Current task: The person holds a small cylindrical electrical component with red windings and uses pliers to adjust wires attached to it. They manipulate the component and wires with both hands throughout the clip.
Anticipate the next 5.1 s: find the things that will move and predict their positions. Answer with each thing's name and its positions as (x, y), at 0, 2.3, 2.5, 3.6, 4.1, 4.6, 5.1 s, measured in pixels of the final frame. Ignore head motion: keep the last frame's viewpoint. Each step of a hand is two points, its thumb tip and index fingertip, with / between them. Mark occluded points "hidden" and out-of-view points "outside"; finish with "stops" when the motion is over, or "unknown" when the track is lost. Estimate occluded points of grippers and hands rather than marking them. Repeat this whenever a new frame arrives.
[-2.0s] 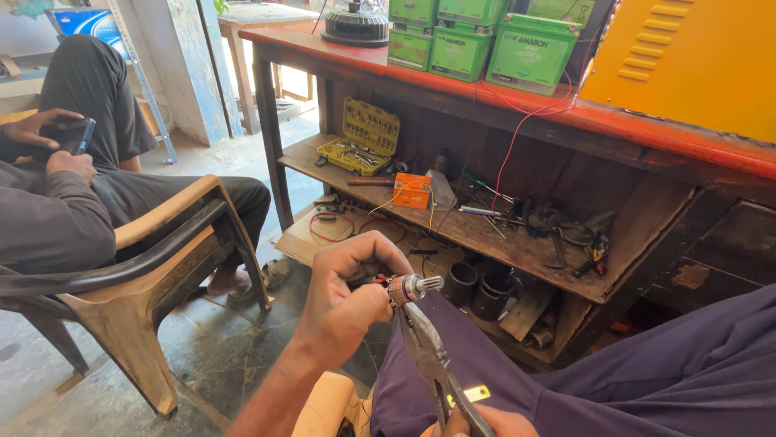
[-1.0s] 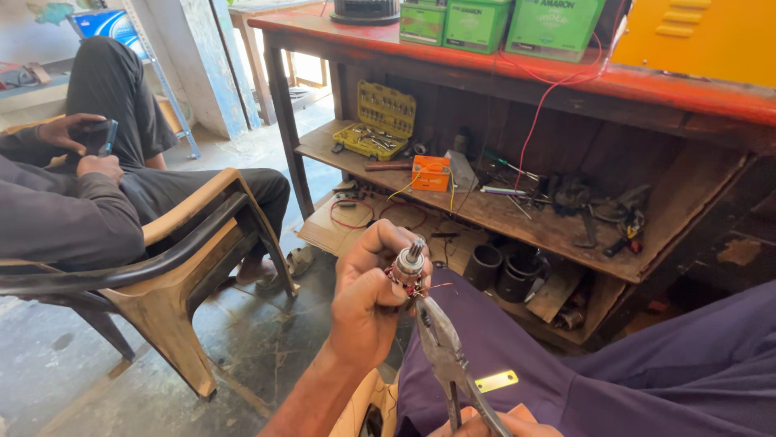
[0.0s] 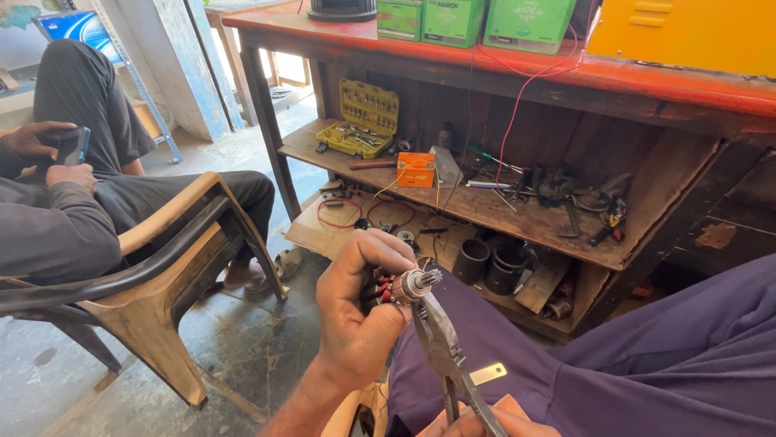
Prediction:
small motor armature with red windings: (390, 289) (401, 298) (417, 283) (438, 294) (431, 304) (440, 317) (427, 310)
metal pliers: (445, 354) (555, 280) (605, 144) (568, 112) (492, 193) stops
left hand: (400, 302)/(401, 272) (380, 303)/(402, 271) (397, 290)/(415, 262) (432, 291)/(447, 273) (428, 291)/(434, 278) (436, 303)/(446, 295) (431, 289)/(435, 288)
right hand: (459, 428)/(458, 420) (646, 330)/(568, 288) (607, 152)/(599, 148) (609, 98)/(609, 83) (443, 311)/(448, 288) (464, 311)/(468, 310) (453, 319)/(451, 306)

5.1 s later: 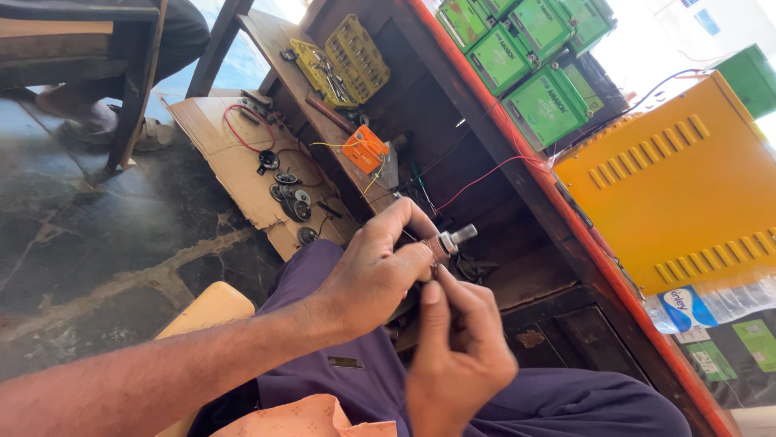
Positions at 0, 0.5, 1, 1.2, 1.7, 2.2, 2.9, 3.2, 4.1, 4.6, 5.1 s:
small motor armature with red windings: (410, 262) (407, 272) (408, 275) (413, 277) (424, 281) (421, 282) (425, 283) (421, 287) (419, 289) (418, 286) (407, 294)
left hand: (435, 245)/(430, 246) (412, 255)/(432, 243) (418, 261)/(441, 247) (423, 266)/(443, 254) (433, 269)/(450, 268) (437, 270)/(451, 271) (437, 276)/(443, 282) (429, 283)/(440, 284) (431, 279)/(443, 286) (435, 273)/(442, 284) (422, 276)/(446, 278)
right hand: (434, 285)/(440, 272) (435, 288)/(438, 271) (437, 293)/(442, 275) (438, 297)/(450, 282) (442, 293)/(447, 289) (445, 299)/(450, 288) (441, 304)/(445, 299) (441, 312)/(450, 297) (444, 313)/(452, 290) (431, 303)/(449, 290) (442, 297)/(459, 290)

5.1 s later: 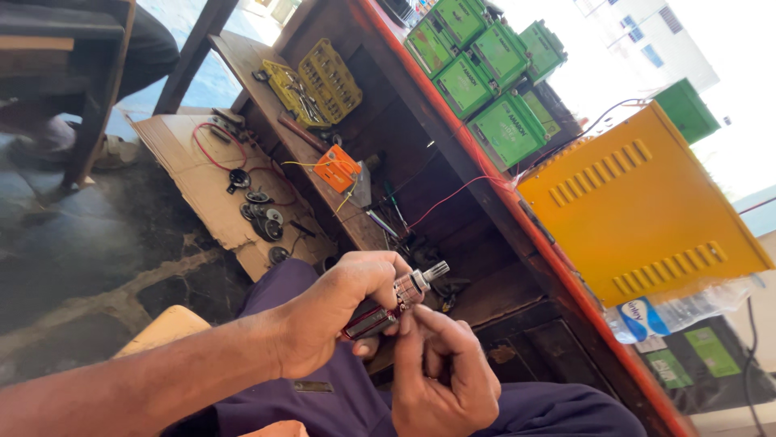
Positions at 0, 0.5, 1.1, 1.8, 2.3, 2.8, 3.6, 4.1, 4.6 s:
small motor armature with red windings: (377, 312) (383, 318) (385, 318) (402, 305) (399, 304) stops
left hand: (391, 294)/(415, 296) (399, 292)/(415, 299) (401, 298)/(423, 301) (420, 315)/(439, 312) (411, 309)/(431, 315) (416, 306)/(430, 317) (412, 315)/(423, 307) (412, 310)/(426, 314) (412, 309)/(423, 307)
right hand: (412, 315)/(428, 307) (423, 319)/(430, 312) (432, 312)/(442, 310) (441, 312)/(450, 313) (436, 313)/(446, 311) (432, 312)/(443, 311) stops

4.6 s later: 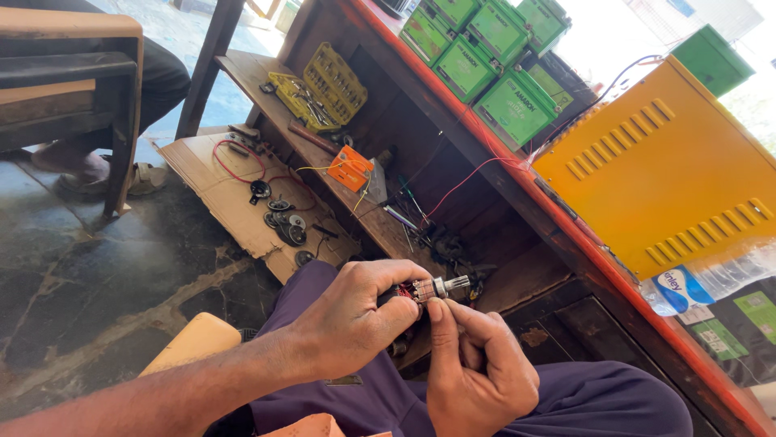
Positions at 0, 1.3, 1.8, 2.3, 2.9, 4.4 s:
small motor armature with red windings: (396, 296) (402, 308) (399, 303) (396, 290) (393, 288) (411, 273)
left hand: (414, 302)/(428, 299) (416, 289)/(448, 294) (407, 287)/(440, 282) (399, 253)/(440, 254) (393, 245)/(431, 247) (409, 250)/(418, 251)
right hand: (435, 300)/(451, 300) (424, 328)/(423, 308) (437, 322)/(430, 302) (423, 314)/(432, 298) (415, 310)/(422, 301) (432, 299)/(434, 288)

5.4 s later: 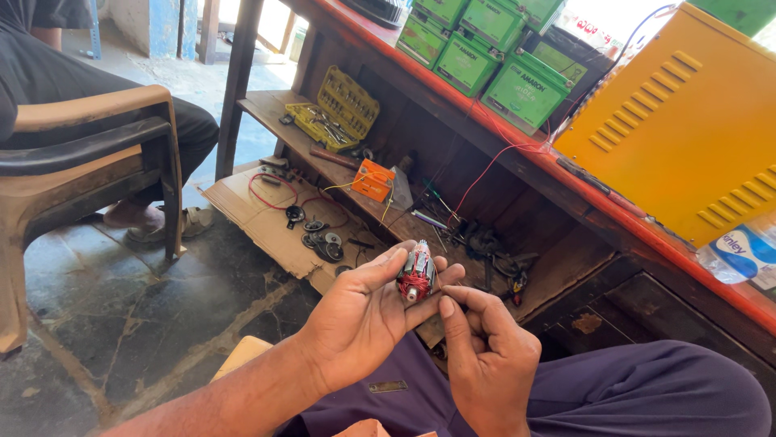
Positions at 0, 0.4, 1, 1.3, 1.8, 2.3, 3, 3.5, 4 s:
small motor armature with red windings: (417, 274) (415, 273) (419, 282) (416, 283) (407, 278) (399, 273) stops
left hand: (397, 248)/(423, 249) (394, 248)/(424, 243) (406, 253)/(423, 248) (418, 261)/(417, 255) (423, 262)/(405, 254) (424, 268)/(373, 207) (406, 244)/(377, 191) (392, 237)/(415, 246) (387, 235)/(416, 244)
right hand: (446, 300)/(451, 287) (447, 302)/(451, 288) (449, 308)/(445, 295) (446, 317)/(439, 306) (426, 313)/(427, 304) (415, 310)/(418, 299) (433, 304)/(424, 297) (445, 316)/(428, 301) (446, 316)/(426, 301)

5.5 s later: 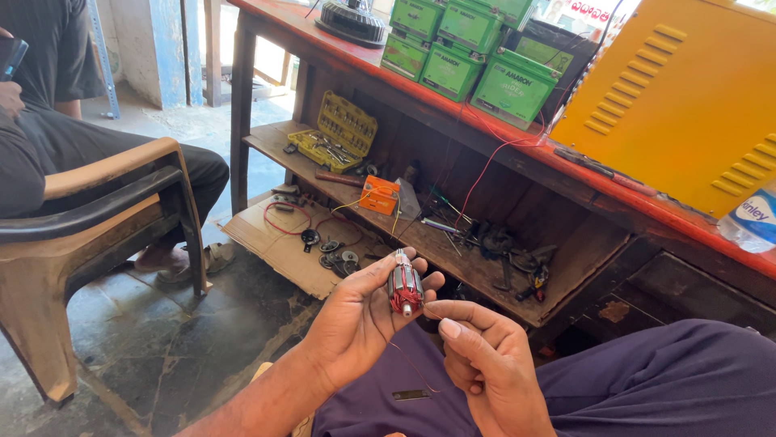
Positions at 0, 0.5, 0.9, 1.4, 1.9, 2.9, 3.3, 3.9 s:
small motor armature with red windings: (405, 286) (399, 292) (390, 299) (385, 300) stops
left hand: (389, 254)/(412, 257) (387, 266)/(414, 259) (374, 258)/(411, 253) (381, 263)/(410, 254) (379, 267)/(417, 259) (378, 274)/(411, 259) (376, 275)/(398, 265) (375, 272)/(389, 269)
right hand: (453, 325)/(430, 314) (449, 331)/(426, 318) (445, 333)/(420, 319) (444, 336)/(418, 322) (442, 337)/(414, 321) (442, 338)/(413, 322) (440, 334)/(411, 317) (440, 328)/(413, 311)

